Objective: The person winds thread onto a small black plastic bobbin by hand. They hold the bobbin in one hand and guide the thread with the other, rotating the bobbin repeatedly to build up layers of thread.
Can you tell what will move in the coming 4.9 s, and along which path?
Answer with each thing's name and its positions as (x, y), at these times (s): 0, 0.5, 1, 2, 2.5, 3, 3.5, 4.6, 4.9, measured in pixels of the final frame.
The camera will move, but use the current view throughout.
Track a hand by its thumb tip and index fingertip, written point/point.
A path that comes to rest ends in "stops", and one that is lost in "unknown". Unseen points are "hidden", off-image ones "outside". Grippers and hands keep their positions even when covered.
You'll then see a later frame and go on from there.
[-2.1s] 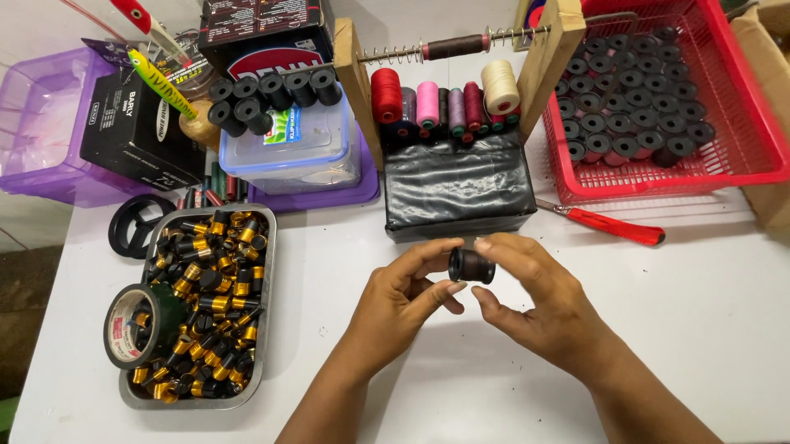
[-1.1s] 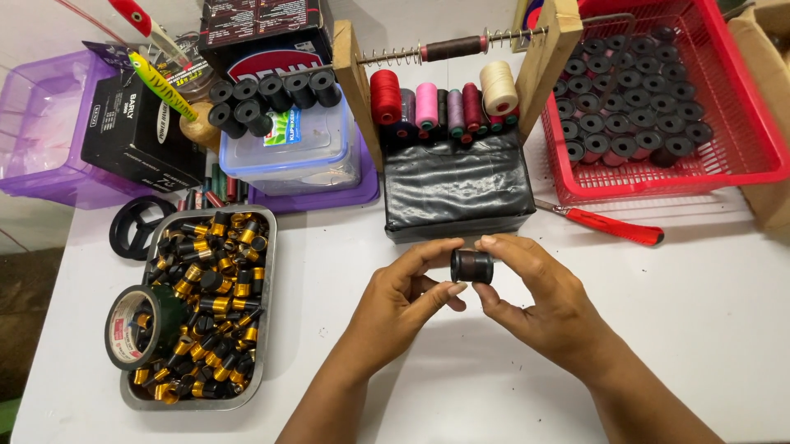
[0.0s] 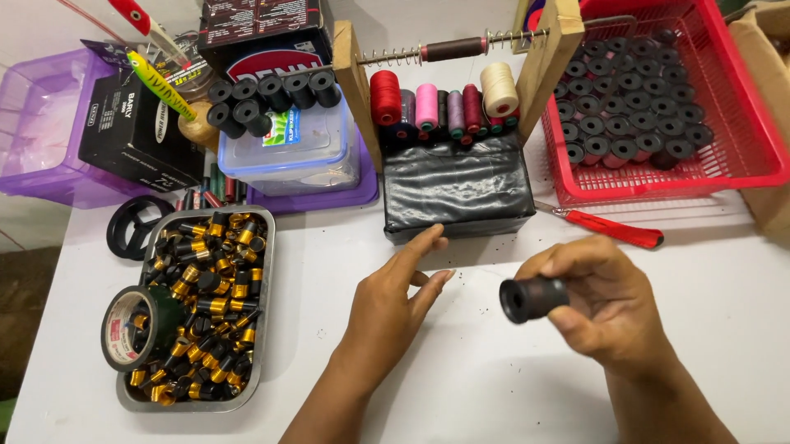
small black plastic bobbin with brown thread: (533, 298) (552, 220) (483, 260) (462, 314) (529, 314) (556, 220) (532, 225) (460, 287) (457, 299)
left hand: (447, 278)/(439, 228) (470, 299)/(470, 296) (439, 286)/(441, 278) (414, 260)/(410, 262) (452, 286)/(441, 262) (476, 322)/(477, 304) (474, 323)/(475, 313) (408, 262)/(408, 261) (411, 263)/(411, 258)
right hand: (554, 313)/(555, 273) (571, 226)/(572, 208) (491, 268)/(484, 251) (473, 330)/(461, 305) (558, 324)/(535, 294) (579, 221)/(570, 207) (540, 225)/(536, 211) (467, 301)/(460, 279) (467, 317)/(456, 296)

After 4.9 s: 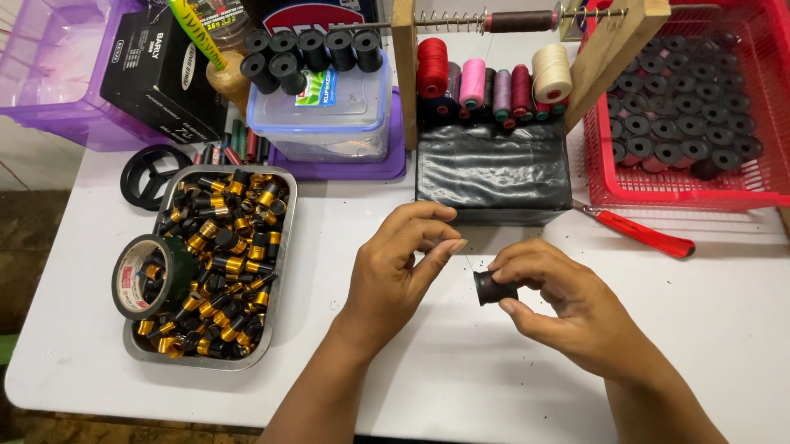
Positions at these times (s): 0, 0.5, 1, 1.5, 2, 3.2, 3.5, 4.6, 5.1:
small black plastic bobbin with brown thread: (495, 286) (539, 317) (608, 253) (587, 214) (538, 231) (499, 281) (503, 290) (604, 239) (576, 222)
left hand: (455, 244)/(455, 239) (473, 261)/(455, 269) (515, 327)/(507, 239) (518, 320)/(518, 316) (503, 304)/(505, 302) (450, 239)/(447, 240) (454, 239)/(449, 241) (501, 310)/(507, 269) (518, 319)/(514, 319)
right hand: (503, 305)/(495, 283) (555, 340)/(554, 306) (628, 268)/(634, 236) (601, 218)/(597, 200) (545, 236)/(543, 219) (514, 289)/(503, 270) (518, 303)/(509, 283) (632, 244)/(627, 222) (590, 219)/(585, 208)

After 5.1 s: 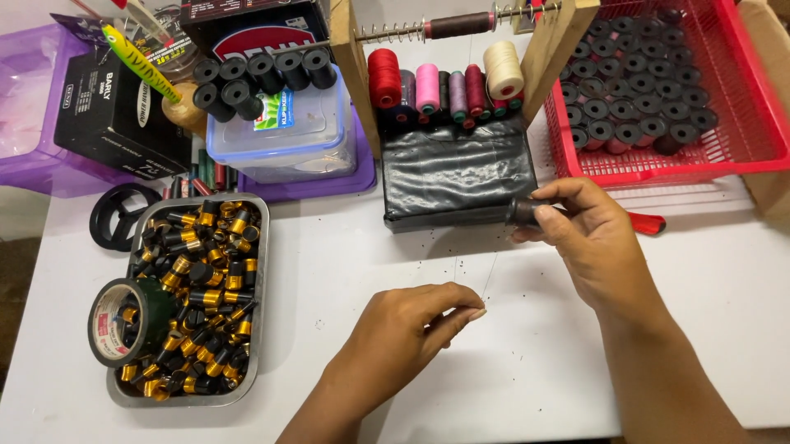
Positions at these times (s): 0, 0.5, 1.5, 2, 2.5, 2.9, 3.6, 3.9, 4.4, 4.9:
small black plastic bobbin with brown thread: (530, 211) (477, 246) (466, 307) (511, 324) (556, 226) (538, 215) (472, 262) (464, 281) (461, 306) (515, 340)
left hand: (479, 315)/(477, 315) (430, 275)/(428, 273) (409, 248)/(403, 255) (414, 256)/(407, 266) (472, 318)/(470, 278) (481, 327)/(481, 322) (419, 274)/(419, 273) (405, 258)/(406, 255) (404, 250)/(403, 252) (414, 261)/(406, 264)
right hand: (542, 207)/(537, 197) (483, 250)/(482, 235) (482, 319)/(466, 294) (537, 335)/(522, 303) (582, 231)/(572, 207) (554, 215)/(550, 199) (480, 268)/(477, 253) (473, 291)/(467, 269) (474, 319)/(461, 299) (539, 355)/(526, 326)

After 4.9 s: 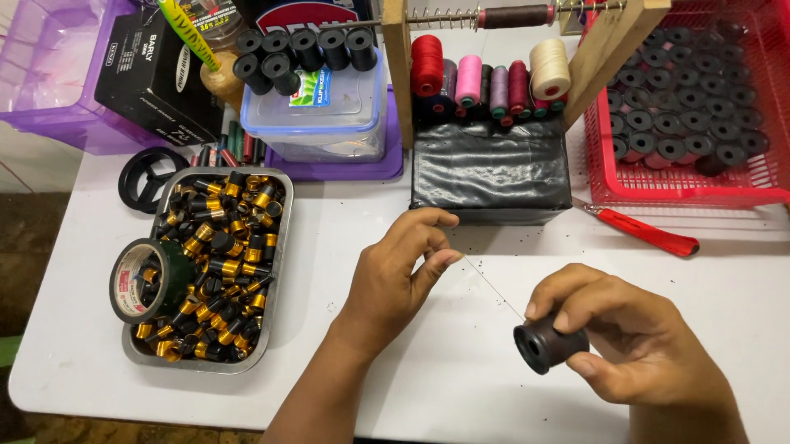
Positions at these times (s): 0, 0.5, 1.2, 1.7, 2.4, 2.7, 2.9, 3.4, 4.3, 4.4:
small black plastic bobbin with brown thread: (549, 342) (599, 311) (585, 226) (540, 242) (497, 286) (493, 298) (494, 306) (545, 346) (600, 216) (594, 217)
left hand: (451, 251)/(441, 254) (486, 289)/(485, 236) (517, 340)/(518, 332) (500, 319)/(499, 319) (440, 251)/(439, 256) (434, 242)/(434, 242) (434, 238)/(434, 236) (441, 243)/(441, 249) (518, 336)/(521, 310) (521, 339)/(523, 320)
right hand: (573, 359)/(563, 328) (631, 331)/(622, 292) (597, 233)/(598, 212) (547, 247)/(545, 229) (506, 300)/(495, 276) (501, 315)/(491, 292) (505, 324)/(491, 300) (565, 364)/(554, 334) (616, 221)/(610, 201) (609, 218)/(602, 200)

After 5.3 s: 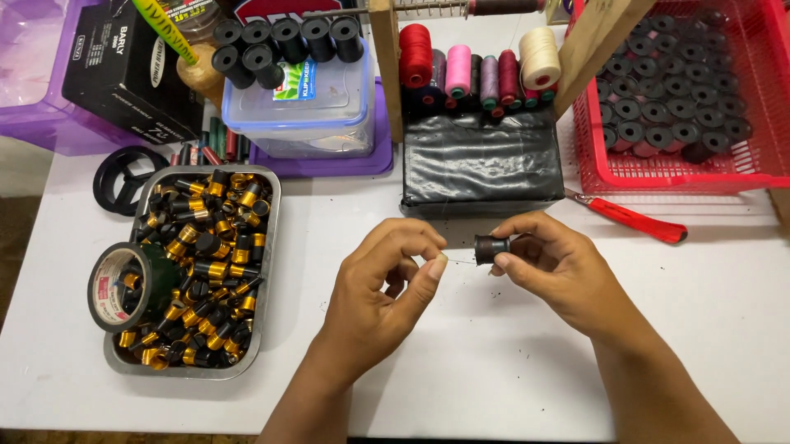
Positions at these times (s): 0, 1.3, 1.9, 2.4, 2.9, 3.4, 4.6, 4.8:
small black plastic bobbin with brown thread: (492, 249) (485, 315) (588, 338) (592, 224) (557, 220) (546, 224) (469, 283) (468, 290)
left hand: (439, 263)/(439, 267) (416, 231)/(414, 236) (444, 259)/(442, 267) (494, 335)/(498, 301) (495, 338)/(492, 336) (495, 341)/(497, 337) (407, 241)/(408, 249) (407, 236)/(408, 240)
right hand: (499, 262)/(496, 238) (499, 331)/(488, 306) (624, 353)/(607, 317) (617, 232)/(610, 209) (569, 223)/(568, 206) (553, 228)/(556, 211) (477, 295)/(470, 271) (478, 303)/(471, 281)

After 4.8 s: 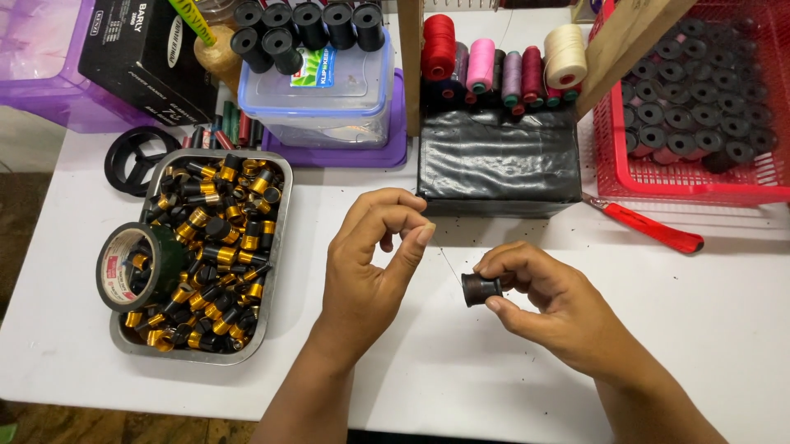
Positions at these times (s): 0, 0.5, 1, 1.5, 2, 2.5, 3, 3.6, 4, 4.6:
small black plastic bobbin with brown thread: (481, 289) (499, 315) (559, 339) (636, 262) (591, 215) (523, 243) (495, 273) (493, 297) (501, 315) (570, 321)
left hand: (426, 231)/(425, 234) (436, 229)/(435, 234) (460, 247)/(450, 259) (501, 297)/(500, 234) (528, 332)/(532, 312) (482, 269)/(482, 273) (447, 236)/(449, 238) (444, 231)/(446, 233) (446, 233)/(446, 235) (461, 245)/(455, 253)
right hand: (491, 302)/(484, 280) (513, 333)/(506, 305) (583, 360)/(575, 325) (670, 279)/(664, 241) (604, 219)/(604, 199) (529, 250)/(527, 232) (504, 283)/(499, 260) (504, 314)/(496, 292) (515, 334)/(508, 307) (596, 344)/(589, 308)

